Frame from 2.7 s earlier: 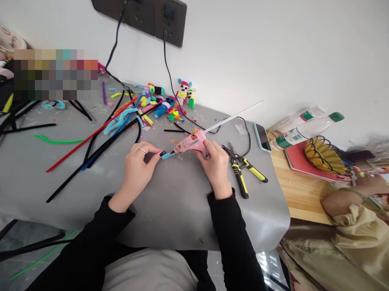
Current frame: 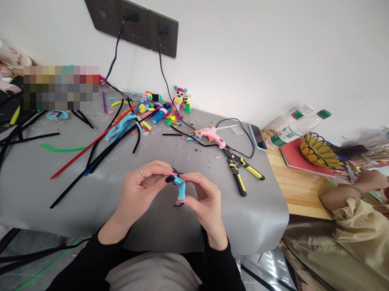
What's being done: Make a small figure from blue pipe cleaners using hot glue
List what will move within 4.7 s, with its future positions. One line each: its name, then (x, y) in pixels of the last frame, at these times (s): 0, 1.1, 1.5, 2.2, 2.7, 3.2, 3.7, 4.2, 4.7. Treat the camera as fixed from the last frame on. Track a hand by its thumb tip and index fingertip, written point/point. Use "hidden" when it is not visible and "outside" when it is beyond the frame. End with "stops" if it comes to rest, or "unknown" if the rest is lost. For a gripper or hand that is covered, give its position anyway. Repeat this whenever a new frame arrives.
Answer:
folded light blue pipe cleaner piece: (181, 188) (169, 200) (104, 262) (104, 262) (94, 259) (141, 220) (179, 157) (181, 150) (180, 152)
left hand: (174, 176)/(173, 178) (188, 214)/(190, 201) (143, 156)/(144, 149) (91, 258)/(91, 250) (105, 249)/(103, 244) (152, 207)/(158, 192) (177, 168)/(183, 156) (182, 173)/(180, 152) (181, 172)/(179, 165)
right hand: (173, 198)/(177, 179) (177, 197)/(181, 199) (227, 168)/(228, 157) (213, 174)/(211, 175) (206, 178)/(205, 178) (192, 173)/(191, 168) (175, 171)/(175, 164) (178, 165)/(174, 164) (176, 169)/(172, 168)

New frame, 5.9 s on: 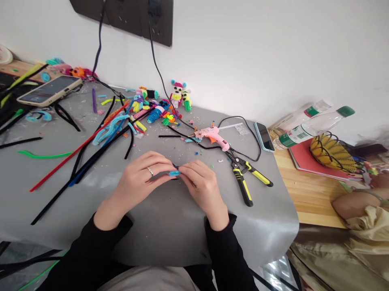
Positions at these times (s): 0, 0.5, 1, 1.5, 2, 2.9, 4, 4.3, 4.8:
pink hot glue gun: (212, 133) (212, 133) hidden hidden hidden hidden (211, 134) (212, 132) (211, 117)
folded light blue pipe cleaner piece: (174, 174) (189, 130) (192, 128) (193, 131) (192, 133) (191, 130) (181, 111) (180, 109) (178, 106)
left hand: (174, 171)/(178, 172) (188, 127)/(188, 129) (191, 127)/(192, 127) (189, 131)/(191, 133) (189, 132)/(190, 134) (189, 130)/(189, 131) (179, 112)/(180, 115) (178, 111)/(178, 114) (175, 108)/(176, 111)
right hand: (180, 171)/(174, 173) (193, 132)/(189, 134) (199, 129)/(194, 131) (198, 132)/(192, 134) (196, 134)/(191, 136) (195, 133)/(191, 131) (219, 143)/(224, 141) (221, 141)/(225, 141) (218, 129)/(222, 128)

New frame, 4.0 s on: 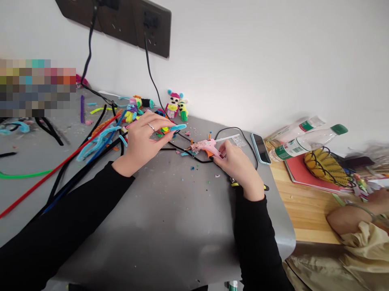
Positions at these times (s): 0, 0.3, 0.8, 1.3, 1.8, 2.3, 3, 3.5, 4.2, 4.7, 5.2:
pink hot glue gun: (207, 146) (209, 145) (208, 129) (205, 134) (205, 134) (209, 130) (208, 126) (205, 123) (200, 126) (197, 126) (196, 127)
folded light blue pipe cleaner piece: (177, 128) (176, 126) (174, 123) (179, 131) (178, 145) (176, 158) stops
folded light blue pipe cleaner piece: (185, 154) (185, 154) (185, 154) (185, 154) (185, 154) (194, 145) (158, 105) (174, 120) (172, 117) (178, 126) (180, 125)
left hand: (175, 128)/(176, 131) (173, 127)/(174, 130) (170, 124)/(172, 127) (178, 132)/(177, 134) (186, 159)/(186, 157) (188, 147)/(188, 148) (164, 113)/(158, 114) (172, 124)/(174, 125) (168, 119)/(171, 125) (173, 125)/(174, 132) (175, 126)/(177, 132)
right hand: (216, 156)/(221, 155) (218, 155)/(222, 155) (215, 143)/(219, 142) (210, 144)/(212, 142) (212, 146)/(215, 147) (215, 143)/(220, 144) (212, 141)/(219, 140) (209, 140)/(215, 136) (207, 143)/(210, 137) (205, 144)/(209, 137) (204, 145)/(206, 138)

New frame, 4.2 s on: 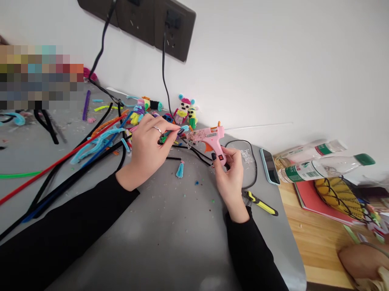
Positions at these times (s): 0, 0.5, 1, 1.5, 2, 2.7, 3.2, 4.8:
folded light blue pipe cleaner piece: (184, 129) (189, 138) (190, 137) (188, 139) (187, 137) (179, 127) (181, 139) (178, 161)
left hand: (177, 129)/(180, 135) (182, 135)/(182, 142) (184, 136)/(185, 142) (183, 136)/(181, 144) (182, 135)/(182, 138) (167, 124)/(172, 131) (170, 127)/(170, 131) (93, 86)/(95, 84)

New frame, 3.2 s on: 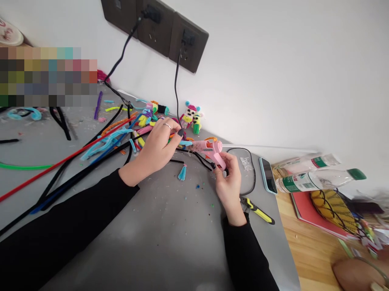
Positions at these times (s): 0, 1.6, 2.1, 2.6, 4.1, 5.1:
pink hot glue gun: (210, 150) (215, 145) (225, 144) (228, 145) (221, 150) (219, 149)
folded light blue pipe cleaner piece: (186, 143) (182, 164) (182, 164) (185, 162) (192, 153) (188, 140)
left hand: (177, 131)/(176, 135) (109, 90)/(112, 87) (168, 128)/(157, 140) (178, 162)/(177, 162) (185, 150)/(190, 148) (176, 137)/(181, 139)
right hand: (217, 168)/(217, 156) (219, 165)/(222, 153) (221, 160)/(224, 152) (221, 160)/(223, 156) (218, 166)/(219, 162) (216, 167)/(217, 163)

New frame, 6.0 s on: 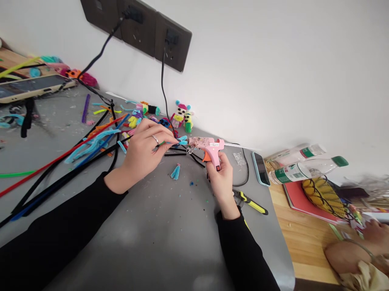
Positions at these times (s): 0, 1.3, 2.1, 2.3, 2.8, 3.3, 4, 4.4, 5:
folded light blue pipe cleaner piece: (182, 141) (182, 141) (182, 142) (182, 142) (183, 144) (182, 138) (175, 133) stops
left hand: (174, 137)/(176, 144) (172, 136)/(175, 146) (172, 137)/(176, 147) (173, 137)/(176, 148) (175, 140)/(179, 151) (172, 137)/(172, 137) (172, 130)/(165, 128) (172, 130)/(162, 131) (173, 130)/(163, 132)

